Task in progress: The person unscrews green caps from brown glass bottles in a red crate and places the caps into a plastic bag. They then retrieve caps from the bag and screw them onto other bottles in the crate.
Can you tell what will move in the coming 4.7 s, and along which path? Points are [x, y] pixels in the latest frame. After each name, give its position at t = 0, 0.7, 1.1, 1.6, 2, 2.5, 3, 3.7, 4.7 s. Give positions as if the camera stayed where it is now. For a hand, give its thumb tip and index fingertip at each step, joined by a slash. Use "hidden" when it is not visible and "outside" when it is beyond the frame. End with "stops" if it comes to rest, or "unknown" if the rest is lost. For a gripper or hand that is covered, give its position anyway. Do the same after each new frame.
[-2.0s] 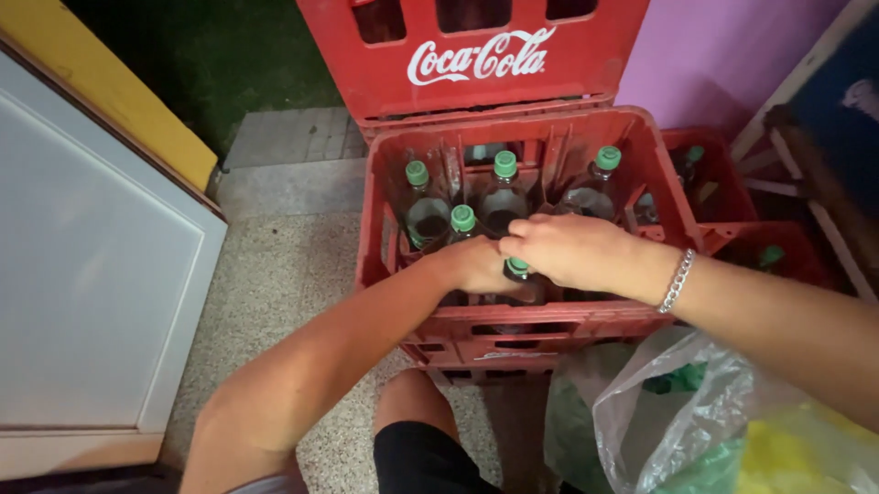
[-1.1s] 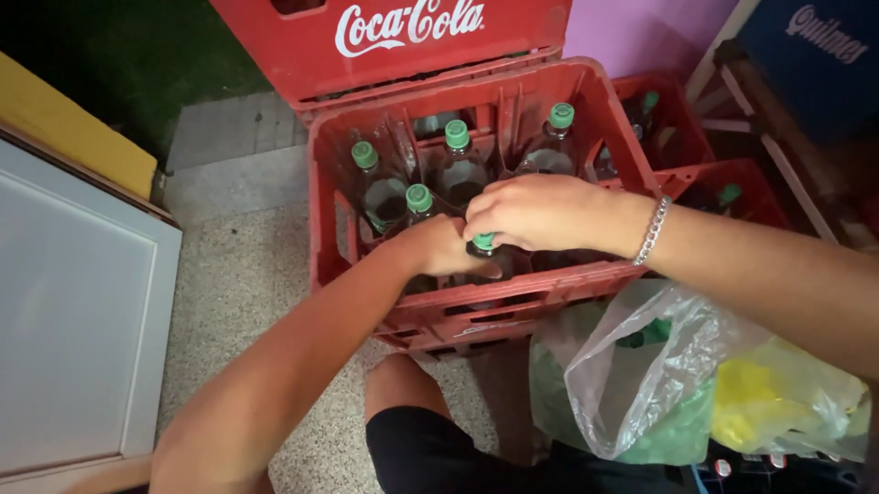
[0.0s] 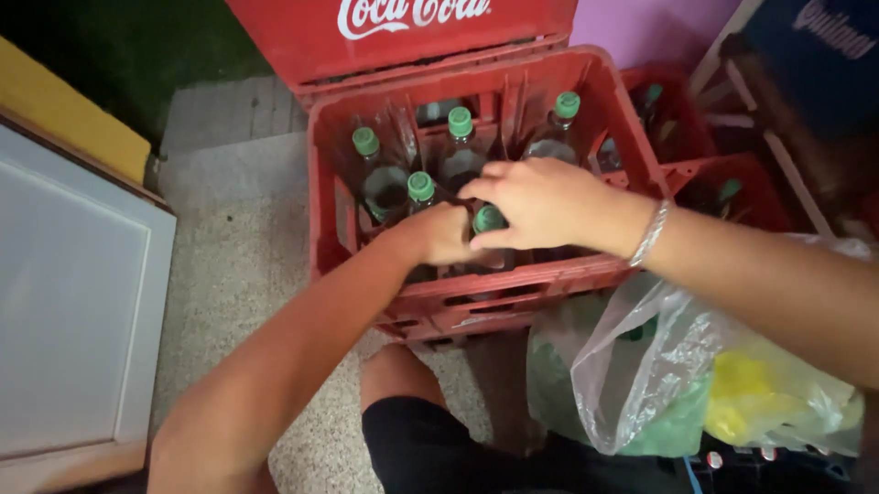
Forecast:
green bottle cap: [489, 220] [631, 320] [684, 331] hidden hidden hidden hidden hidden hidden
left hand: [506, 255]/[482, 248] [499, 273]/[472, 265] [451, 254]/[445, 254] [381, 276]/[364, 255] [444, 234]/[413, 205] [455, 216]/[434, 194] [452, 214]/[431, 204] stops
right hand: [478, 245]/[477, 213] [637, 318]/[585, 293] [707, 366]/[677, 321] [534, 260]/[513, 251] [397, 186]/[417, 171] [407, 178]/[409, 158] [423, 194]/[397, 156] [437, 187]/[433, 182] [422, 198]/[425, 169]

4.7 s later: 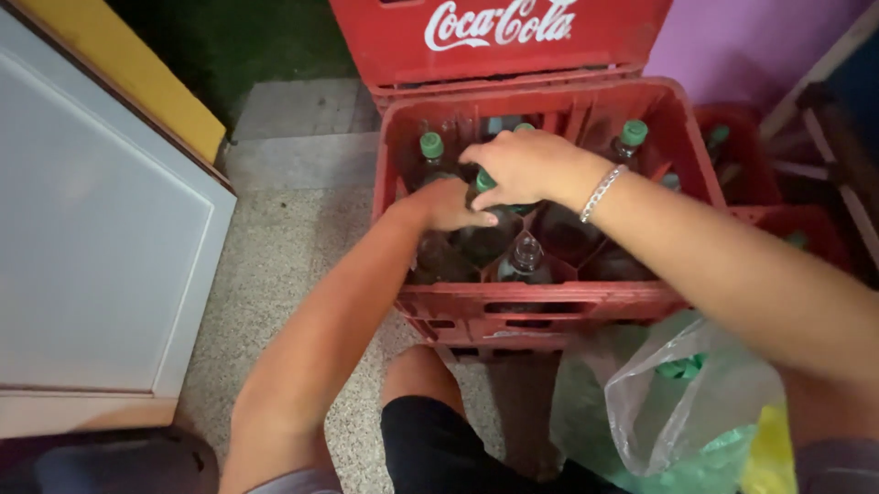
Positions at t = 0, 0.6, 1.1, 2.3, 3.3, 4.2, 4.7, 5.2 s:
green bottle cap: [485, 181] [486, 129] [746, 379] hidden hidden hidden hidden hidden
left hand: [505, 225]/[479, 217] [500, 226]/[477, 220] [499, 234]/[476, 223] [513, 178]/[508, 170] [537, 180]/[523, 167] [542, 187]/[528, 166] [548, 181]/[527, 164] [545, 179]/[527, 163]
right hand: [479, 204]/[485, 178] [495, 158]/[469, 140] [742, 412]/[711, 377] [508, 134]/[534, 118] [509, 144]/[510, 120] [516, 137]/[527, 122] [514, 145]/[515, 126] [515, 130]/[533, 124]

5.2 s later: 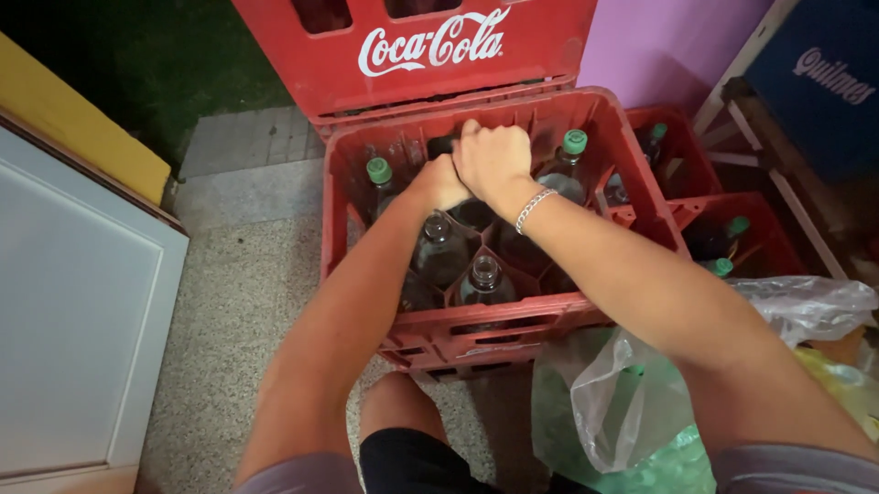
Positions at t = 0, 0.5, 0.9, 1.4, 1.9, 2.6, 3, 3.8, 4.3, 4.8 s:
bottle with green label: [474, 210] [479, 209] [478, 211] [484, 209] [484, 201] [488, 177] stops
left hand: [493, 193]/[476, 178] [497, 195]/[477, 178] [494, 201]/[480, 173] [501, 200]/[488, 174] [513, 198]/[497, 159] [515, 154]/[512, 136] [516, 150]/[509, 134] [515, 144]/[506, 130] stops
right hand: [460, 147]/[478, 140] [461, 156]/[461, 132] [456, 164]/[452, 141] [462, 169]/[457, 146] [466, 132]/[479, 120] [468, 112]/[479, 97] [480, 123]/[435, 67] [475, 115]/[510, 99] [499, 111]/[468, 110] [463, 103]/[489, 95]

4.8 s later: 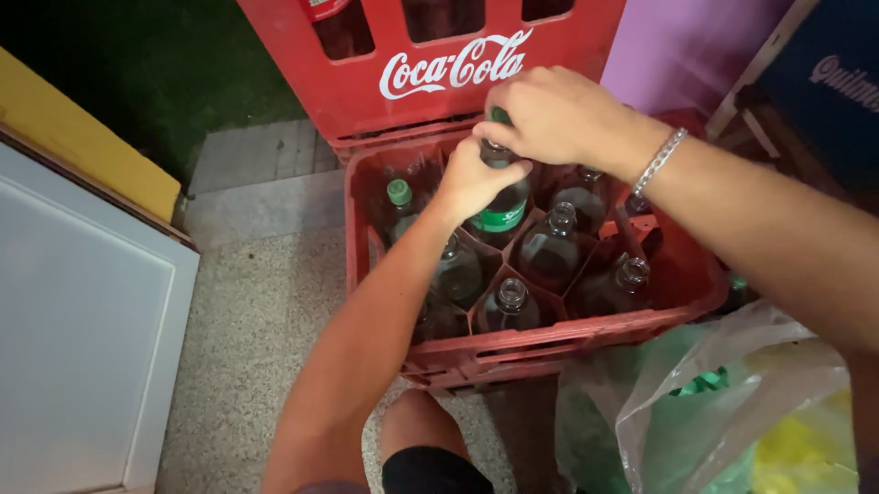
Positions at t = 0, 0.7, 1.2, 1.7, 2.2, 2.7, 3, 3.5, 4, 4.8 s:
green bottle cap: [500, 118] [506, 130] [506, 159] [501, 151] [497, 153] [493, 150] [490, 148] hidden hidden [735, 395]
bottle with green label: [501, 198] [507, 208] [508, 212] [506, 214] [496, 215] [491, 215] [482, 215] [501, 211] [501, 203] [532, 220]
left hand: [527, 167]/[516, 154] [529, 178]/[522, 158] [532, 194]/[522, 168] [523, 193]/[521, 180] [529, 197]/[522, 167] [529, 191]/[524, 171] [522, 180]/[518, 156] [533, 180]/[521, 169] [520, 172]/[506, 168] [515, 207]/[481, 196]
right hand: [478, 132]/[504, 122] [487, 154]/[519, 134] [513, 169]/[496, 157] [497, 166]/[504, 154] [483, 175]/[486, 141] [490, 154]/[495, 127] [498, 161]/[465, 137] [473, 142]/[507, 123] [520, 89]/[530, 84] [744, 439]/[709, 397]

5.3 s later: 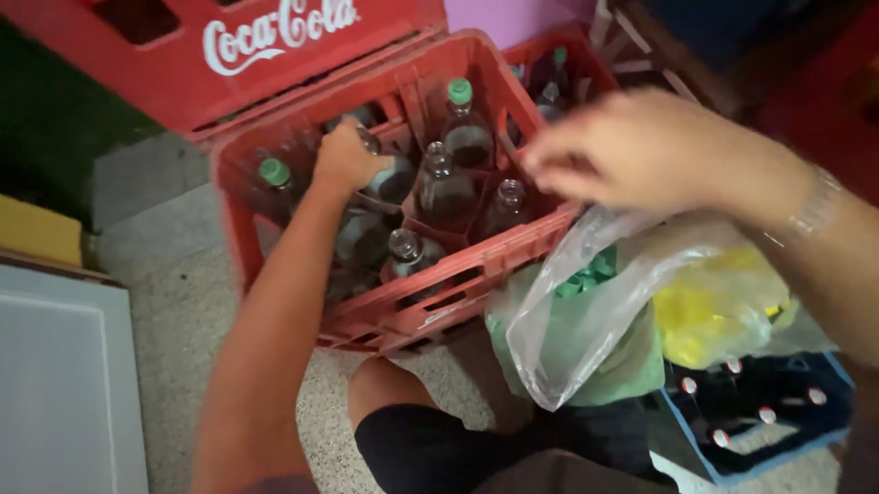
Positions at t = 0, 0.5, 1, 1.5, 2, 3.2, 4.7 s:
bottle with green label: [386, 173] [373, 165] [356, 155] stops
left hand: [392, 161]/[366, 146] [419, 128]/[390, 103] [456, 127]/[444, 111] [472, 120]/[464, 102] [478, 78]/[471, 70] [498, 80]/[490, 72] [498, 69]/[493, 68]
right hand: [540, 185]/[525, 185] [435, 82]/[448, 82] [434, 80]/[447, 69] [432, 77]/[434, 56] [437, 35]/[447, 22] [464, 64]/[416, 31] [458, 16]/[475, 12]

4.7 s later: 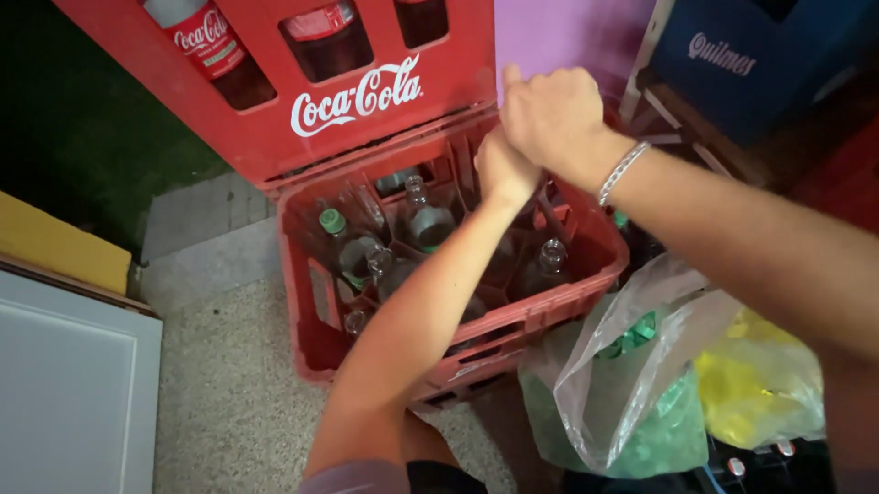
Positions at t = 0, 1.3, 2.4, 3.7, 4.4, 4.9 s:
green bottle cap: hidden [517, 115] [517, 124] [527, 110] [524, 135] [523, 124]
left hand: [544, 140]/[539, 139] [542, 144]/[529, 132] [536, 143]/[522, 145] [539, 152]/[527, 146] stops
right hand: [512, 97]/[526, 93] [502, 124]/[543, 126] [502, 129]/[527, 121] [502, 125]/[539, 116] [526, 143]/[508, 133] [507, 139]/[523, 126]

